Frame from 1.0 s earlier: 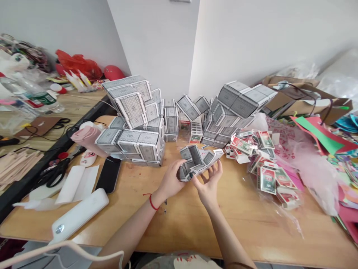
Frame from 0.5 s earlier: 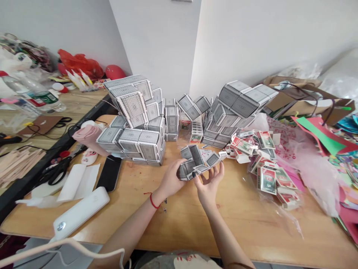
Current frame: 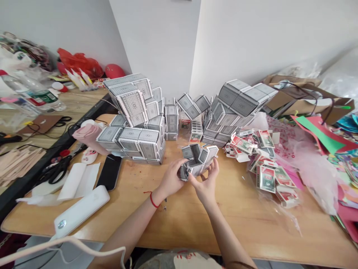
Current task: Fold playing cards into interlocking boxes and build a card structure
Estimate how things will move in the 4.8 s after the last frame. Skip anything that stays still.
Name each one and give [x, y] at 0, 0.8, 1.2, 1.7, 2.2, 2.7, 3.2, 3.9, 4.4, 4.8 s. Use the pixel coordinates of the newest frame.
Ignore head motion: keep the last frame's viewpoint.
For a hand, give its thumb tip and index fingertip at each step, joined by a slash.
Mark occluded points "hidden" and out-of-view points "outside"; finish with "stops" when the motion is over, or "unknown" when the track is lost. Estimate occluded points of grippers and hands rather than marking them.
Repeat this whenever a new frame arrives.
left hand: [186, 176]/[189, 162] [193, 180]/[190, 160] [190, 180]/[193, 169] [189, 181]/[192, 173] [187, 180]/[190, 175] [186, 182]/[192, 176] [187, 184]/[192, 177] [187, 183]/[191, 174] [187, 183]/[190, 177] [186, 183]/[188, 180]
right hand: [191, 175]/[214, 159] [195, 168]/[207, 156] [202, 167]/[210, 159] [202, 169]/[204, 160] stops

